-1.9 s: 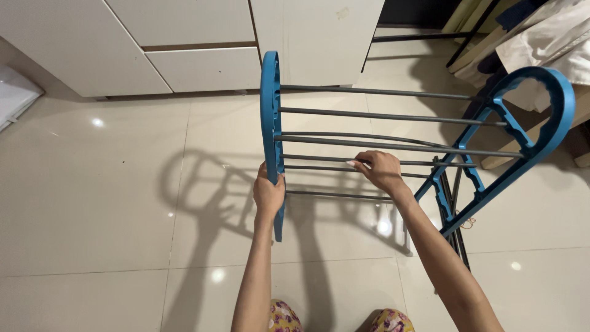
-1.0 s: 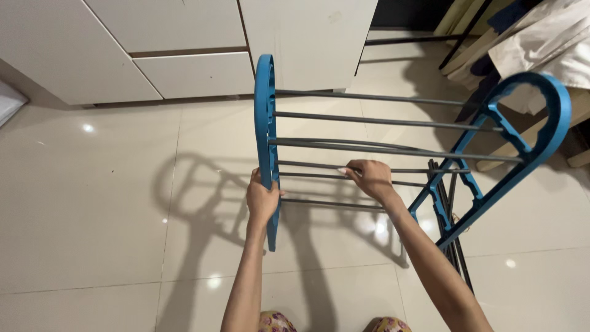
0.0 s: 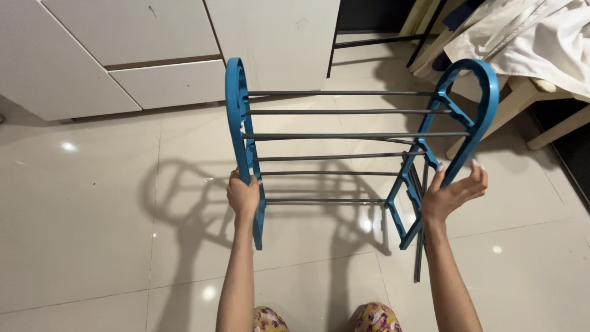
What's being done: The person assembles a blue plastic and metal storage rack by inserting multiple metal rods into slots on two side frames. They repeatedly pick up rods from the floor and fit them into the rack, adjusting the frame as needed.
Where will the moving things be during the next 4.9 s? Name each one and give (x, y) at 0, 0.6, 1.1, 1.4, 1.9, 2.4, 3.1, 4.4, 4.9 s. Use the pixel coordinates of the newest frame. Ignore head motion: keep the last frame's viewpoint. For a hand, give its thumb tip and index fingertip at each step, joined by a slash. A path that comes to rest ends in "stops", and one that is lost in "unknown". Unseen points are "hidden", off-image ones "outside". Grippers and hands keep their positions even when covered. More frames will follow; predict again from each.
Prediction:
blue plastic rack with metal rods: (343, 149) (330, 147) (322, 154) (311, 159) (310, 156) stops
left hand: (253, 177)/(247, 172) (284, 187)/(257, 170) (375, 167)/(382, 149) (393, 157)/(396, 152) (388, 161)/(398, 153) (382, 163)/(401, 152) (383, 160)/(402, 151) stops
right hand: (442, 168)/(464, 163) (425, 163)/(425, 165) (419, 172)/(420, 163) (416, 173)/(421, 164) (417, 168)/(419, 165) (419, 166)/(421, 167) (418, 166)/(419, 173) stops

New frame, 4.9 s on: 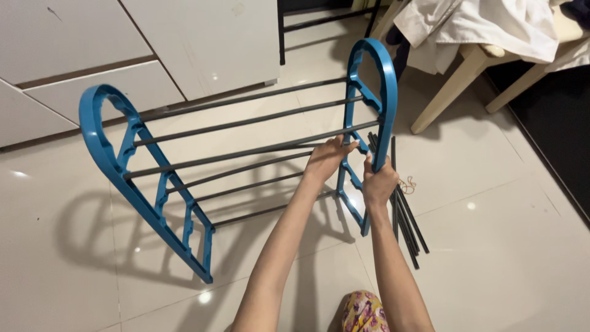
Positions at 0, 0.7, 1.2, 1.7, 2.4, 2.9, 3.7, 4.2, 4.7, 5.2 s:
blue plastic rack with metal rods: (258, 155) (256, 154) (258, 154) (258, 156) (257, 154) (257, 159) (257, 160) (250, 162) (254, 172) (255, 165)
left hand: (340, 149)/(358, 140) (336, 150)/(351, 141) (347, 151)/(347, 147) (344, 151)/(353, 145) (347, 152)/(348, 148) (331, 157)/(330, 156) (333, 150)/(337, 145) (329, 144)/(328, 145) (328, 153)/(328, 148) (391, 162)/(383, 161)
right hand: (370, 153)/(374, 161) (368, 153)/(373, 160) (369, 151)/(372, 159) (367, 151)/(368, 157) (362, 155)/(364, 151) (364, 155)/(366, 150) (364, 160)/(365, 155) (360, 161)/(359, 161) (366, 170)/(368, 165) (358, 182)/(358, 184)

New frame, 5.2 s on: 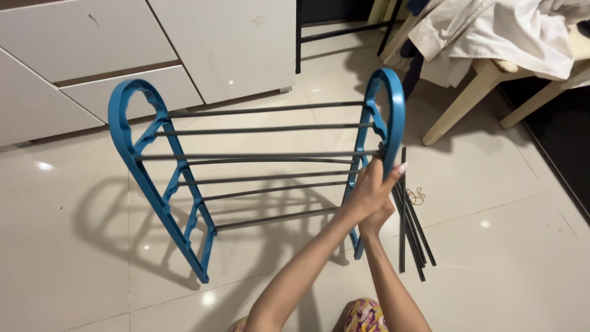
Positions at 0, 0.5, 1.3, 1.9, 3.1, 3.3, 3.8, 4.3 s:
blue plastic rack with metal rods: (269, 166) (286, 152) (245, 170) (245, 171) (280, 162) (273, 175) (282, 172) (305, 184)
left hand: (400, 169)/(392, 168) (410, 186)/(397, 196) (352, 235)/(336, 233) (354, 264)/(324, 217) (177, 184)/(163, 152) (178, 194)/(147, 174) (206, 206)/(146, 172) (201, 171)/(167, 130)
right hand: (367, 188)/(367, 191) (367, 197)/(367, 195) (404, 167)/(398, 157) (395, 150)/(376, 149) (246, 240)/(248, 223) (219, 248)/(214, 220) (269, 196)/(270, 187) (269, 198)/(268, 174)

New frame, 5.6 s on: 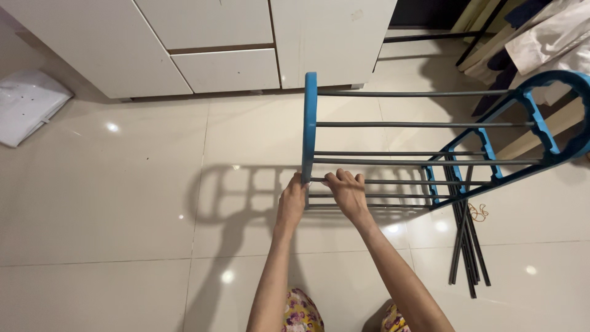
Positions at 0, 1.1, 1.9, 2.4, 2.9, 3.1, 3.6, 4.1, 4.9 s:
right hand: (325, 182)/(329, 182) (320, 183)/(310, 176) (313, 181)/(309, 176) (313, 183)/(309, 180) (315, 187)/(309, 179) (316, 188)/(311, 182) (317, 189)/(312, 185) (321, 187)/(319, 183) (317, 188)/(316, 188)

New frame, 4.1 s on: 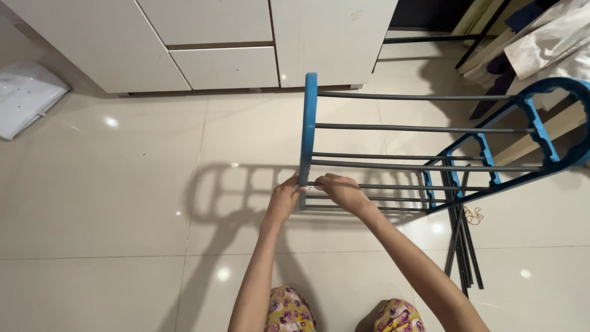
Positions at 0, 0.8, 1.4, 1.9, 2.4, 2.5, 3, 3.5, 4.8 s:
blue plastic rack with metal rods: (406, 159) (408, 162) (406, 158) (407, 159) (397, 131) (400, 125) (415, 128) (421, 150) (369, 158)
left hand: (306, 187)/(304, 173) (309, 190)/(311, 176) (308, 190)/(308, 177) (308, 191)/(308, 181) (329, 208)/(326, 199) (340, 209)/(336, 197) (347, 202)/(311, 169) (345, 143)/(356, 114) (445, 212)/(447, 177)
right hand: (320, 187)/(318, 184) (316, 188)/(315, 188) (327, 189)/(325, 185) (325, 190)/(323, 187) (347, 199)/(340, 192) (355, 199)/(352, 191) (398, 191)/(395, 182) (370, 190)/(387, 163) (483, 165)/(490, 156)

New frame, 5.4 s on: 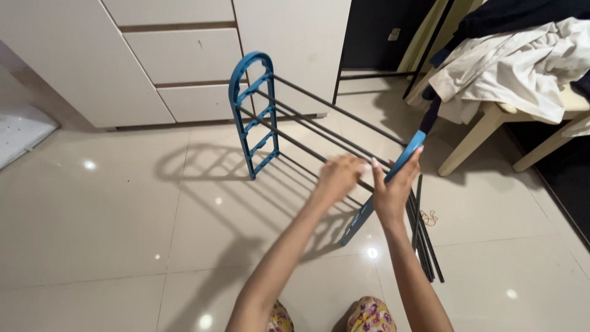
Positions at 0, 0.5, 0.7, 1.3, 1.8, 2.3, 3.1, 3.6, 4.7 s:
blue plastic rack with metal rods: (315, 148) (317, 157) (319, 157) (317, 157) (319, 158) (316, 191) (311, 208) (314, 199) (313, 197)
left hand: (359, 169)/(364, 164) (346, 174)/(350, 161) (341, 175)/(343, 165) (316, 176)/(306, 173) (303, 162)/(298, 156) (303, 154)/(301, 148) (304, 177)/(305, 166) (282, 218)/(287, 202) (386, 220)/(387, 204)
right hand: (381, 166)/(418, 151) (412, 152)/(438, 121) (424, 147)/(451, 120) (378, 171)/(389, 166) (383, 163)/(394, 158) (377, 158)/(382, 152) (381, 211)/(377, 190) (372, 191)/(379, 174) (403, 231)/(402, 225)

